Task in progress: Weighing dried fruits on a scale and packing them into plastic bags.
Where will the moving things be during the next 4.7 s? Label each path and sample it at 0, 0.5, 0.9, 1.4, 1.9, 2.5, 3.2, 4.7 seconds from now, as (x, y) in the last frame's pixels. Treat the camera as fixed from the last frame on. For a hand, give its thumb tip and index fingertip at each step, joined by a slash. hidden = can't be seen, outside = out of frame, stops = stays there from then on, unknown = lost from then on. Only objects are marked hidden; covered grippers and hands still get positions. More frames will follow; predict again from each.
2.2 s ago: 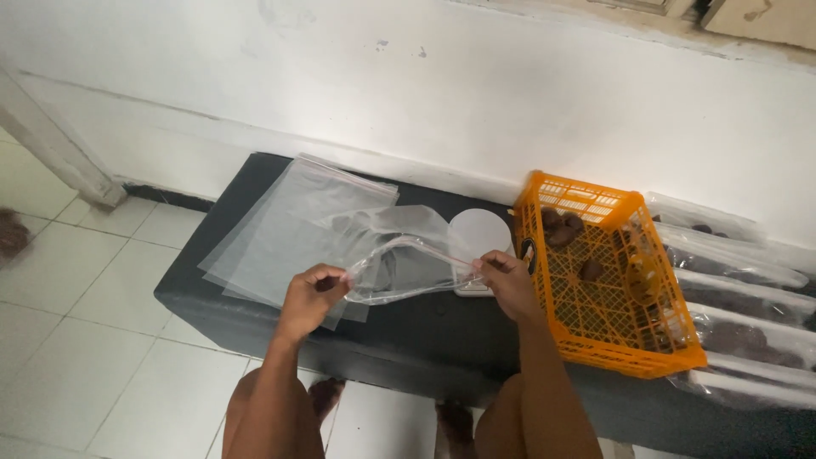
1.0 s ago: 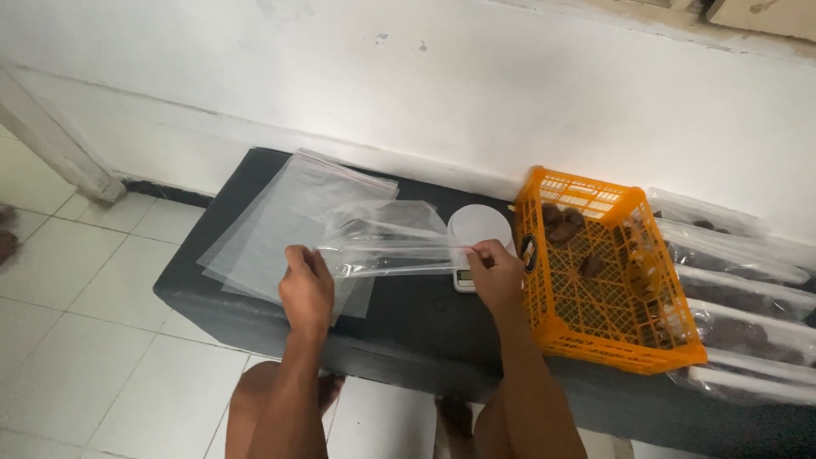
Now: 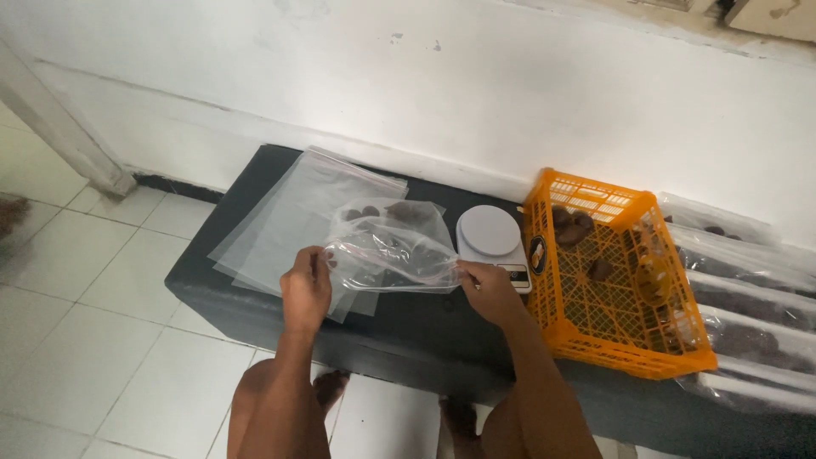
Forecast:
clear plastic bag of dark fruits: (390, 247) (396, 251) (398, 243) (401, 241) (402, 243) (405, 242) (411, 238) (388, 241)
left hand: (322, 256)/(324, 252) (336, 266)/(335, 256) (322, 259)/(326, 254) (323, 261)/(332, 248) (334, 274)/(337, 256) (335, 275)/(338, 247) (333, 262)/(329, 225) (331, 324)/(329, 309)
right hand: (463, 273)/(455, 260) (465, 273)/(457, 261) (485, 265)/(482, 253) (506, 247)/(495, 247) (489, 266)/(490, 255) (500, 259)/(497, 250) (502, 259)/(508, 234) (451, 293)/(449, 291)

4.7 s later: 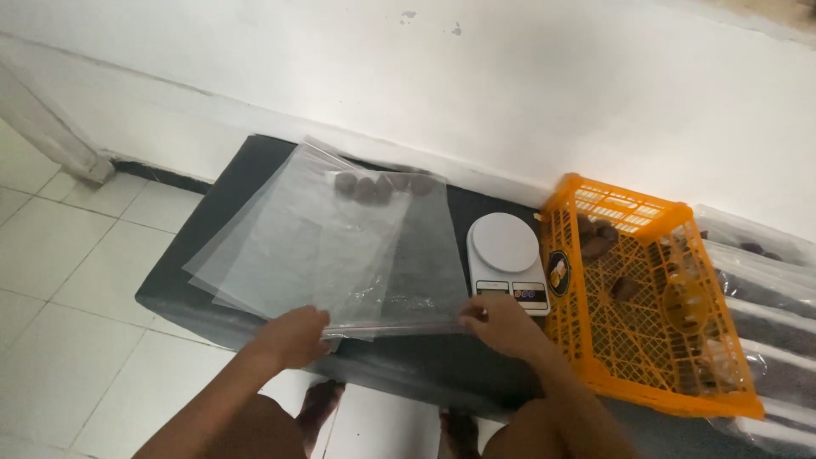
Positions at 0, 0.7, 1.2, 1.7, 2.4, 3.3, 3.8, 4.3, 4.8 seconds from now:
left hand: (326, 347)/(324, 328) (401, 231)/(395, 212) (368, 231)/(350, 207) (388, 291)/(375, 260) (376, 331)/(381, 326) (344, 313)/(342, 308) (362, 325)/(367, 315) (358, 332)/(360, 323) (347, 308)/(348, 299)
right hand: (463, 319)/(459, 315) (399, 232)/(404, 207) (399, 236)/(408, 209) (391, 287)/(397, 258) (430, 335)/(422, 321) (437, 315)/(436, 314) (433, 327)/(424, 324) (433, 319)/(426, 319) (433, 306)/(427, 301)

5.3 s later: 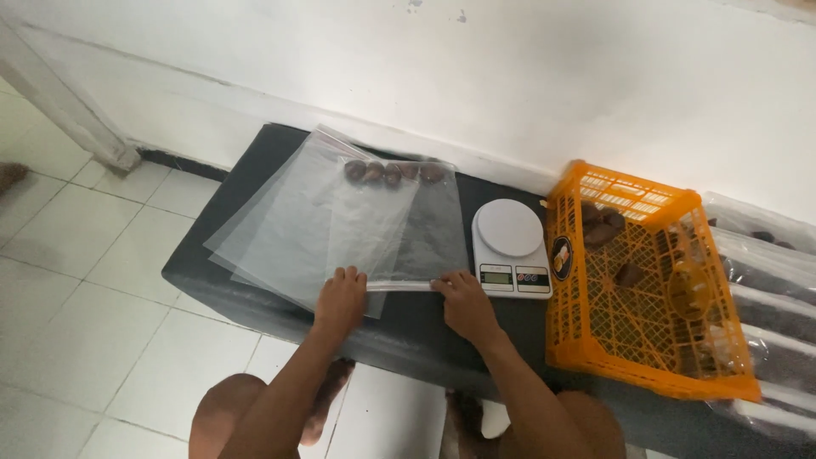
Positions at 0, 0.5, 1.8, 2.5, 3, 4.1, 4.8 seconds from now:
left hand: (357, 297)/(358, 287) (348, 281)/(348, 276) (334, 275)/(334, 272) (327, 264)/(328, 263) (330, 270)/(329, 268) (335, 267)/(337, 264) (345, 277)/(349, 266)
right hand: (449, 296)/(434, 288) (453, 278)/(446, 279) (468, 271)/(458, 269) (472, 264)/(461, 257) (467, 269)/(457, 268) stops

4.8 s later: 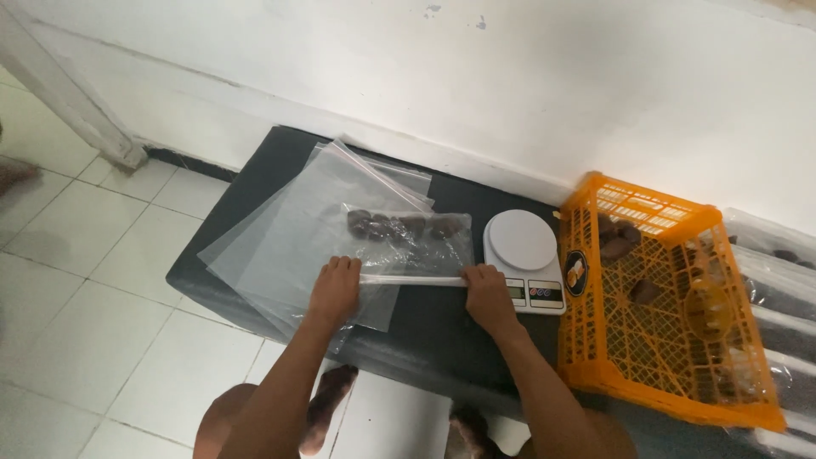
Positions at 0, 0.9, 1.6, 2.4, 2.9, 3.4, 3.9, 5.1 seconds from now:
clear plastic bag of dark fruits: (408, 247) (408, 250) (409, 253) (408, 258) (410, 260) (419, 263) (505, 277) outside
stack of empty clear plastic bags: (314, 238) (314, 238) (314, 238) (314, 238) (314, 238) (320, 245) (331, 238) (327, 232)
left hand: (351, 284)/(355, 273) (356, 282)/(359, 271) (357, 279)/(361, 269) (359, 272)/(361, 268) (367, 268)/(374, 272) (329, 274)/(334, 264) (388, 288)/(369, 258) (806, 326)/outside
right hand: (470, 278)/(465, 278) (471, 278)/(463, 278) (470, 274)/(463, 277) (467, 272)/(465, 270) (436, 277)/(431, 267) (441, 250)/(432, 248) (527, 254)/(510, 254) outside

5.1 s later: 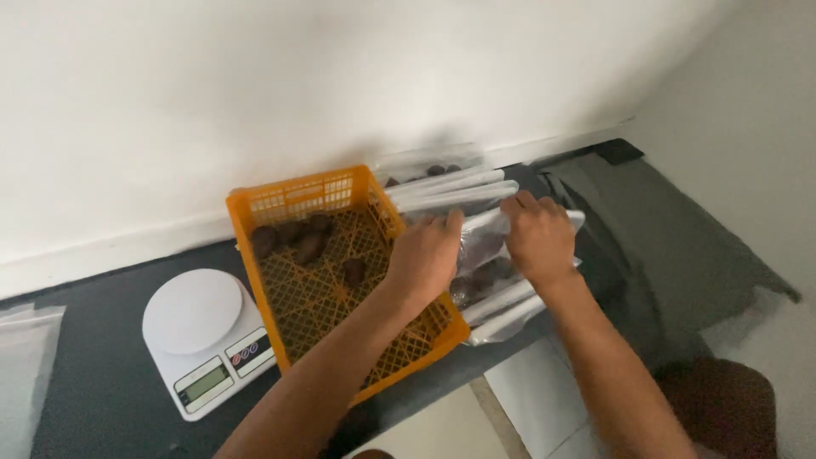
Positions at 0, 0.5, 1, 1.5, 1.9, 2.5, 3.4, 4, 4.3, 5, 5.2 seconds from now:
clear plastic bag of dark fruits: (491, 236) (423, 176) (428, 166) stops
dark brown teardrop-shaped fruit: (354, 270) (354, 270) (354, 270) (354, 270) (354, 270) (353, 269) (206, 298) (184, 288) stops
dark brown pointed fruit: (309, 249) (309, 249) (309, 249) (309, 249) (309, 249) (309, 249) (309, 249) (309, 249) (309, 249) (331, 249) (311, 218)
left hand: (447, 245)/(453, 227) (388, 181)/(388, 162) (190, 296)/(197, 264) outside (78, 458)/(55, 454) (155, 410)/(129, 376) (223, 371)/(218, 339) (238, 367)/(230, 333) (239, 356)/(236, 339) (210, 345)/(211, 334) (196, 350)/(202, 336)
right hand: (521, 216)/(510, 216) (455, 168)/(449, 167) (456, 176)/(455, 158) (324, 270)/(315, 244) (349, 256)/(353, 242) (348, 282)/(358, 267) (225, 302)/(221, 275) (213, 246)/(214, 229) (309, 232)/(309, 219) (338, 262)/(337, 258) (312, 235)/(321, 230)

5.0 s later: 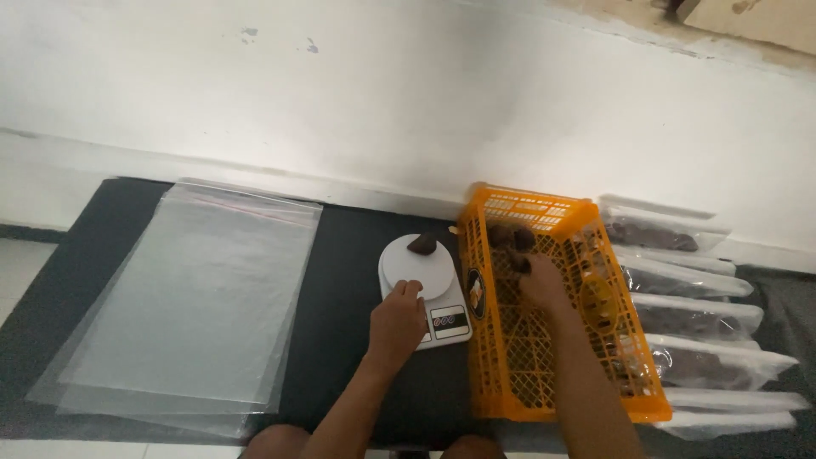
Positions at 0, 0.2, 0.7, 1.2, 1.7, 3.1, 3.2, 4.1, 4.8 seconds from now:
dark brown pointed fruit: (518, 261) (543, 233) (427, 294) (395, 272) (393, 269) (394, 260) (394, 261) (397, 251) (397, 251)
dark brown rounded fruit: (524, 240) (524, 240) (524, 240) (524, 240) (524, 240) (524, 240) (524, 240) (521, 239) (539, 227)
left hand: (419, 298)/(420, 289) (409, 297)/(415, 288) (421, 288)/(417, 283) (393, 273)/(388, 266) (399, 285)/(386, 264) (392, 274)/(383, 268) (395, 274)/(384, 267) (408, 284)/(403, 263) (399, 286)/(396, 270)
right hand: (517, 275)/(515, 271) (535, 247)/(539, 245) (422, 308)/(425, 302) (430, 308)/(439, 287) (465, 298)/(471, 281) (518, 301)/(523, 291) (517, 301)/(523, 290) (515, 249)/(527, 234) (537, 231)/(542, 211)

